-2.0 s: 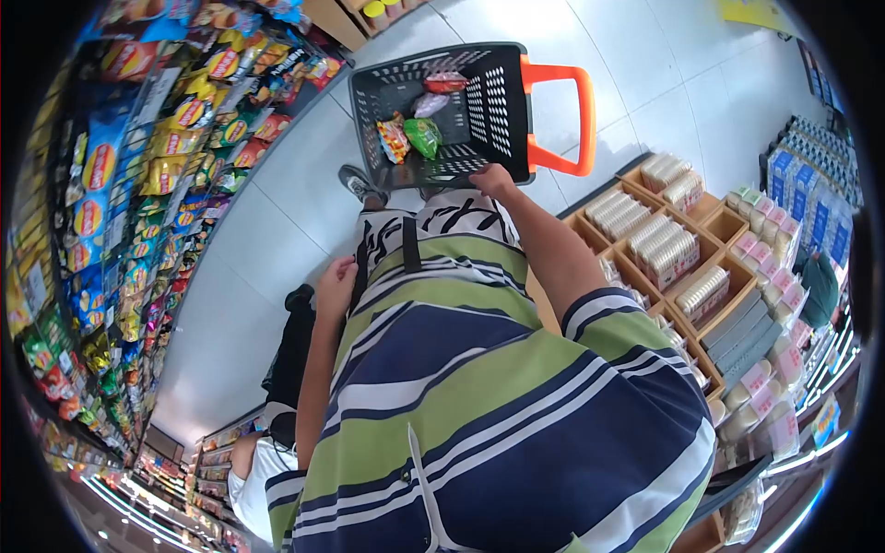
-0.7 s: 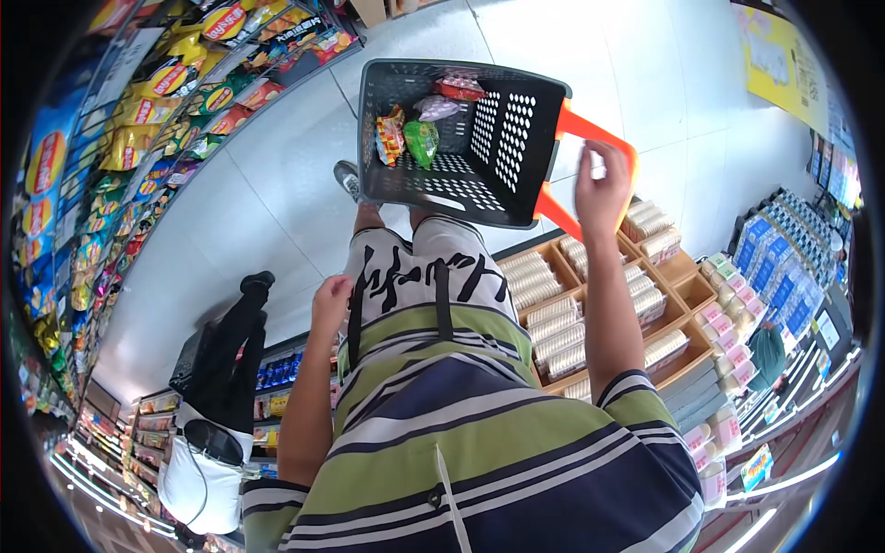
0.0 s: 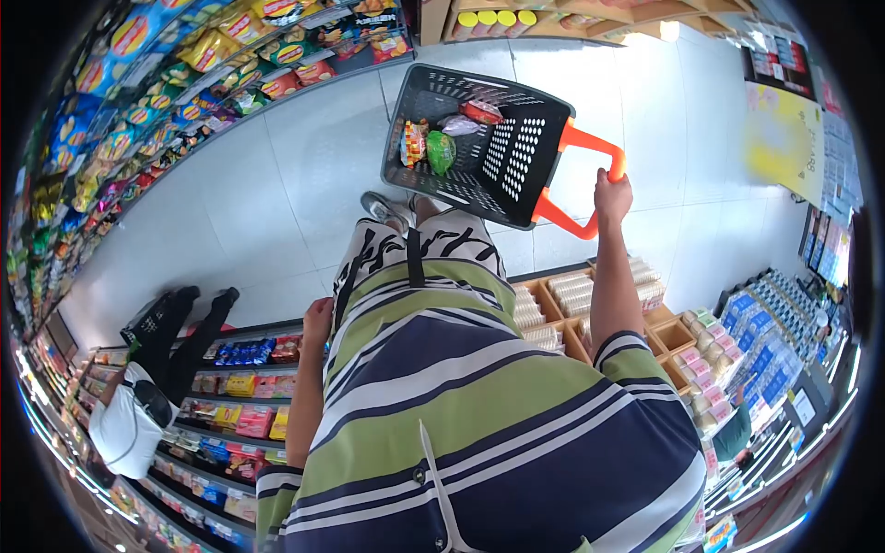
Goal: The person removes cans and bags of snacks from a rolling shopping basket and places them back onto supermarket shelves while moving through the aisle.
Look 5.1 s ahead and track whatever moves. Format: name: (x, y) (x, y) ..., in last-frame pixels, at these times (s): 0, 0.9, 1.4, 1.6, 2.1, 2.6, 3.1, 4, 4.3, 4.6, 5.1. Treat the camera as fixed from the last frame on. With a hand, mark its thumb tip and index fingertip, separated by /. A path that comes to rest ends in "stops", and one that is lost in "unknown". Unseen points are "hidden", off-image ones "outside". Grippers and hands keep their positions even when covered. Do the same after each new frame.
black rolling shopping basket with orange handle: (474, 145) (475, 158) (473, 156) (460, 152) (400, 153) (359, 158) (320, 180) (234, 219) (205, 228) (193, 224) (173, 235)
red snack bag: (481, 112) (479, 137) (490, 133) (478, 132) (420, 133) (375, 141) (333, 166) (253, 199) (223, 210) (211, 198) (187, 211)
purple and white snack bag: (459, 126) (458, 150) (464, 149) (453, 149) (402, 151) (364, 161) (328, 183) (254, 213) (227, 220) (215, 212) (192, 223)
green onion rings bag: (440, 152) (441, 171) (445, 172) (433, 171) (387, 175) (356, 182) (327, 200) (259, 227) (236, 234) (225, 229) (205, 236)
left hand: (330, 298)/(329, 298) (390, 363)/(391, 358) (486, 364)/(477, 360) (495, 355)/(485, 351) (471, 337)/(464, 335) (469, 340)/(464, 337) (452, 335)/(453, 330) (371, 333)/(375, 330) (223, 285)/(204, 285) (201, 246)/(196, 244) (173, 248)/(176, 252)
right hand: (601, 171)/(606, 180) (607, 155)/(613, 157) (590, 133)/(591, 132) (571, 130)/(572, 125) (491, 123)/(505, 124) (436, 114)/(454, 114) (359, 136)/(382, 139) (232, 217)/(252, 219) (204, 232)/(227, 228) (196, 230)/(204, 222) (168, 246)/(163, 235)

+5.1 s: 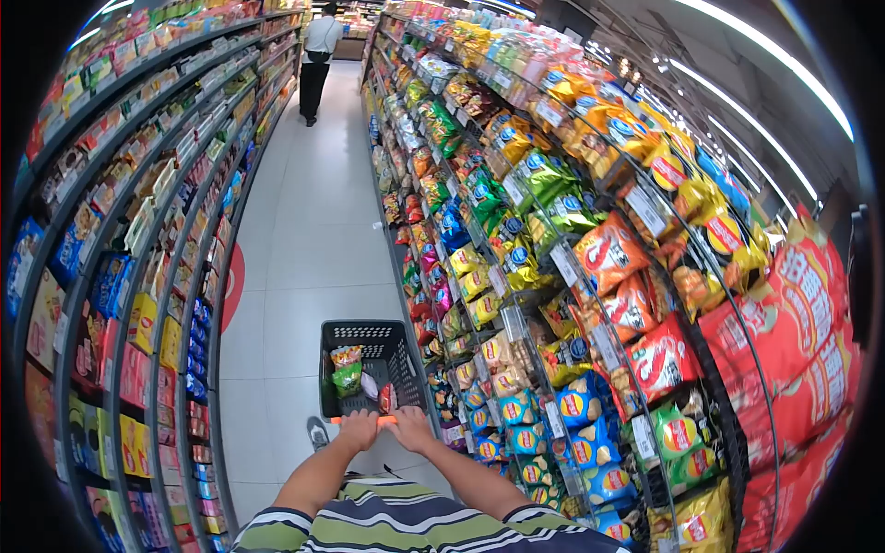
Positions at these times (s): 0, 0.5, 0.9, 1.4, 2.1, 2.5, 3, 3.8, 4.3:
black rolling shopping basket with orange handle: (368, 371) (342, 309) (334, 273) (332, 223) (337, 182) (329, 161) (322, 147) (332, 119) (337, 108)
red snack bag: (387, 398) (354, 331) (343, 293) (343, 239) (351, 194) (339, 171) (329, 156) (339, 126) (344, 114)
purple and white snack bag: (369, 386) (347, 336) (339, 304) (336, 259) (338, 218) (329, 196) (324, 180) (331, 150) (336, 136)
green onion rings bag: (347, 377) (323, 325) (316, 291) (316, 247) (322, 208) (315, 185) (310, 169) (321, 139) (328, 126)
left hand: (382, 428)/(373, 420) (342, 372)/(338, 359) (246, 409)/(241, 412) (264, 367)/(261, 375) (291, 269)/(284, 277) (283, 257)/(280, 266) (276, 225)/(273, 233) (291, 176)/(288, 183) (303, 151)/(299, 156)
right hand: (386, 426)/(392, 413) (369, 357)/(386, 349) (351, 314)/(374, 309) (340, 252)/(361, 250) (335, 203)/(352, 202) (329, 177)/(345, 180) (324, 160)/(339, 164) (323, 128)/(336, 133) (329, 116)/(338, 120)

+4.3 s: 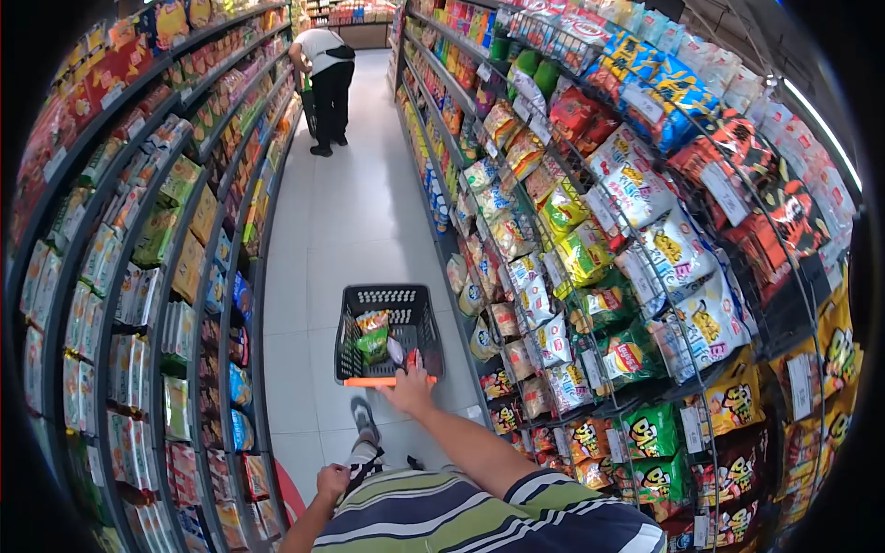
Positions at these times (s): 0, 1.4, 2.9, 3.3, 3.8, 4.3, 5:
black rolling shopping basket with orange handle: (387, 333) (375, 226) (387, 247) (388, 226) (391, 187) (398, 179) (396, 173)
red snack bag: (413, 359) (383, 234) (406, 266) (405, 251) (417, 132) (479, 42) (530, 75)
purple and white snack bag: (396, 351) (379, 244) (401, 230) stops
green onion rings bag: (372, 344) (362, 239) (387, 219) stops
left hand: (348, 469)/(343, 471) (363, 267)/(364, 249) (376, 238)/(380, 236) (380, 228)/(381, 228) (383, 216)/(381, 218) (382, 211)/(380, 211) (378, 204)/(378, 205)
right hand: (379, 388)/(401, 378) (378, 272)/(388, 272) (401, 281)/(415, 281) (406, 265)/(416, 267) (421, 153)/(428, 153) (504, 78)/(512, 69) (563, 91)/(578, 98)

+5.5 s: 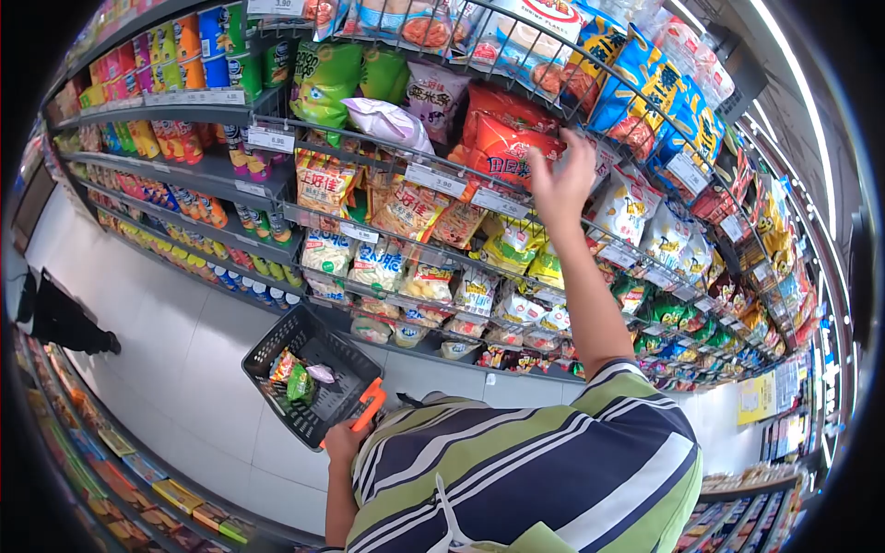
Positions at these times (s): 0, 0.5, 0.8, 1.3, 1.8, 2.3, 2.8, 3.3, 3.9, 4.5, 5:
black rolling shopping basket with orange handle: (311, 376) (311, 382) (310, 381) (312, 382) (313, 381) (315, 372) (316, 370) (317, 371) (318, 373) (321, 375) (332, 370)
purple and white snack bag: (389, 124) (373, 114) (405, 113) (415, 112) (424, 112) stops
right hand: (527, 151)/(562, 135) (371, 135)/(395, 90) (412, 92)/(418, 74) (439, 104)/(428, 82) (402, 158)/(391, 133) (407, 383)/(407, 380) (472, 390)/(479, 397) (412, 384)/(414, 380) (383, 405)/(378, 393) (386, 408)/(379, 393) (395, 396)/(382, 388)

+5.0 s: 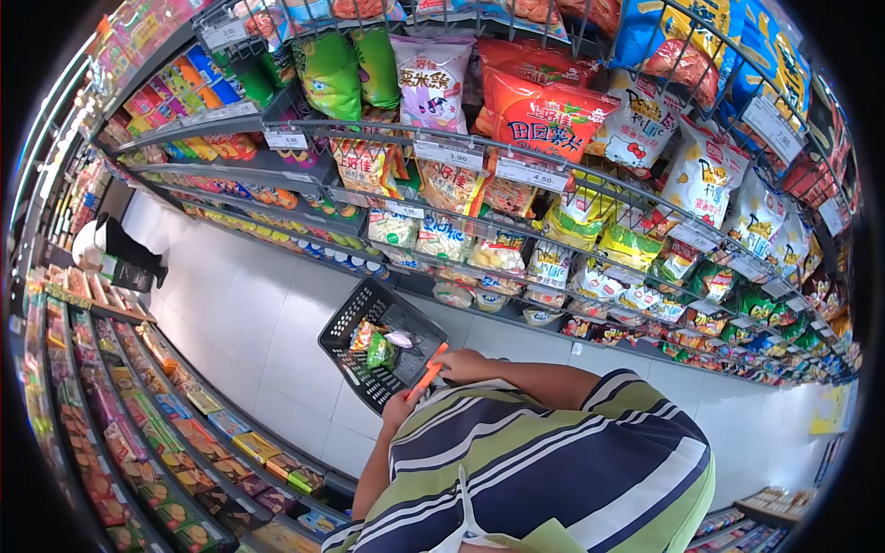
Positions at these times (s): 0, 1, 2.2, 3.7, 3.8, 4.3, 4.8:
purple and white snack bag: (398, 339) (382, 339) (410, 327) (368, 252) (362, 231) (381, 75) (418, 79)
left hand: (420, 390)/(414, 400) (420, 395)/(415, 402) (416, 383)/(417, 372) (355, 300)/(348, 266) (351, 280)/(341, 245) (357, 122)/(331, 86) (411, 93)/(396, 87)
right hand: (443, 375)/(433, 365) (417, 363)/(421, 357) (399, 334)/(402, 322) (340, 262)/(340, 231) (336, 258)/(332, 208) (380, 110)/(397, 45) (414, 93)/(451, 61)

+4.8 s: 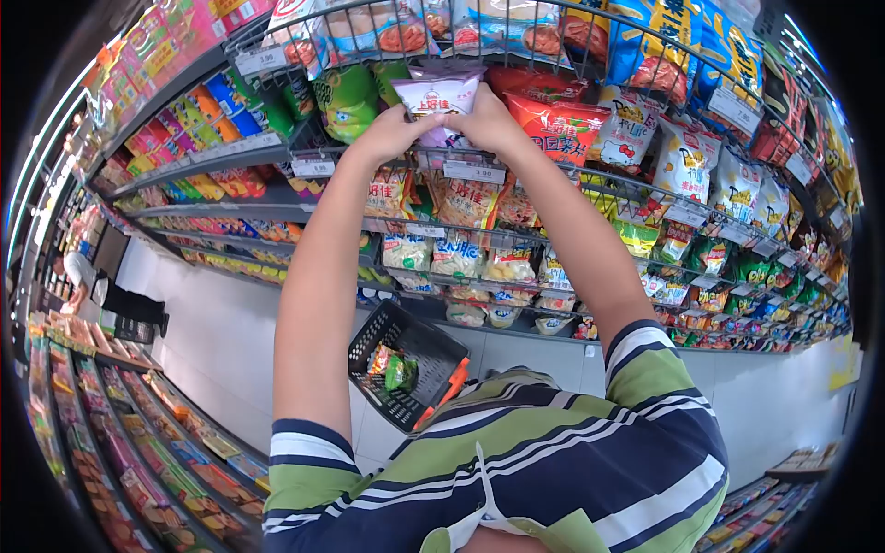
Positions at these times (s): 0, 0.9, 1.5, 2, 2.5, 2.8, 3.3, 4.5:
green onion rings bag: (400, 372) (400, 372) (397, 368) (393, 360) (378, 344) (402, 339) (394, 311) (404, 321)
left hand: (440, 119)/(420, 115) (413, 379)/(396, 375) (403, 373)/(385, 372) (392, 367)/(383, 367) (346, 347)/(352, 340) (350, 332)/(359, 329) (369, 330)/(361, 314) (349, 332)/(360, 321)
right hand: (441, 118)/(467, 90) (431, 364)/(430, 356) (429, 356)/(429, 351) (419, 355)/(418, 349) (379, 334)/(372, 294) (394, 345)/(383, 311) (393, 322)/(386, 290) (402, 324)/(400, 304)

